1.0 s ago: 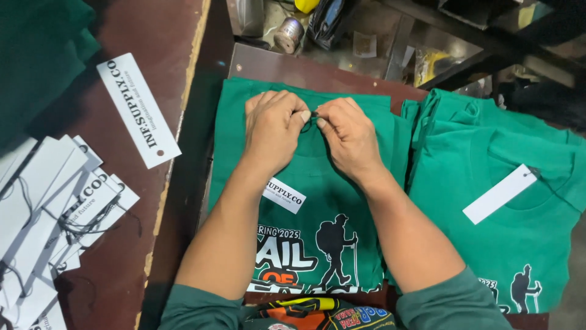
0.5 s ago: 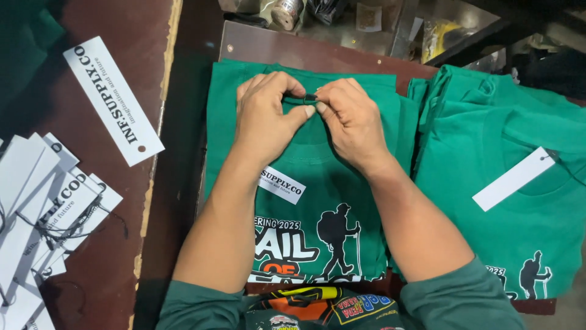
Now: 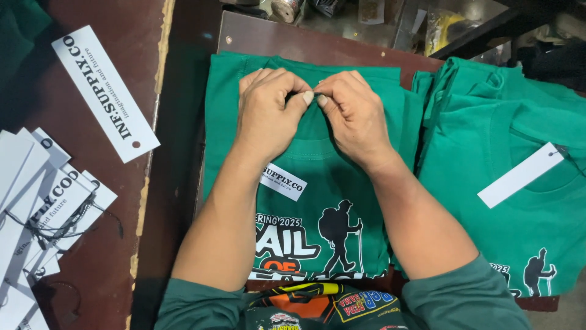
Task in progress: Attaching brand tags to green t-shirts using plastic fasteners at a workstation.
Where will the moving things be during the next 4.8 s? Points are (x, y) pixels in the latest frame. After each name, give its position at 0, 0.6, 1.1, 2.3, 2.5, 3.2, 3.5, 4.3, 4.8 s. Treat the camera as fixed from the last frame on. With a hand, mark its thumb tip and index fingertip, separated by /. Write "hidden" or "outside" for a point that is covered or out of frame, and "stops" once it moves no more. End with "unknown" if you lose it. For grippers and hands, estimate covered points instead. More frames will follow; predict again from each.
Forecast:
white brand tag with black cord: (279, 181) (280, 181) (299, 168) (310, 137) stops
left hand: (310, 96)/(307, 98) (310, 95)/(308, 99) (285, 93)/(295, 97) (294, 75)/(283, 60) (307, 107)/(292, 72) (342, 286)/(354, 266) (349, 292)/(352, 262) (335, 267)/(359, 252) (328, 275)/(352, 253)
right hand: (320, 92)/(315, 97) (321, 89)/(320, 98) (403, 56)/(398, 64) (443, 107)/(439, 108) (452, 120)/(452, 123) (456, 216)/(456, 207) (450, 259)/(449, 252) (447, 255)/(444, 239) (435, 186)/(417, 146)

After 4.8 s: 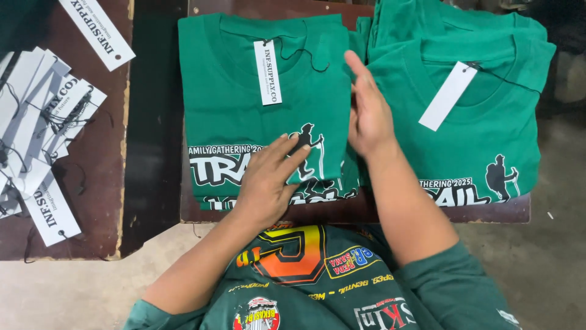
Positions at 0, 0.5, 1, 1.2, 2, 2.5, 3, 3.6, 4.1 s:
folded green printed t-shirt: (266, 105) (266, 107) (295, 91) (451, 79) (465, 115) (465, 116) (472, 117) (460, 104) (469, 108)
white brand tag with black cord: (267, 72) (266, 73) (290, 45) (424, 5) (467, 50) (469, 65) (474, 64) (445, 46) (453, 55)
left hand: (296, 183)/(306, 149) (286, 191)/(302, 157) (287, 174)/(315, 142) (427, 176)/(456, 146) (396, 72)/(386, 57) (403, 46)/(397, 26) (449, 61)/(422, 58) (418, 87)/(385, 69) (387, 139)/(368, 95)
right hand: (363, 81)/(349, 58) (315, 83)/(317, 60) (356, 45)/(363, 6) (561, 35)/outside (545, 116)/(569, 90) (536, 123)/(556, 100) (537, 124)/(557, 99) (530, 95)/(557, 59) (551, 92)/outside

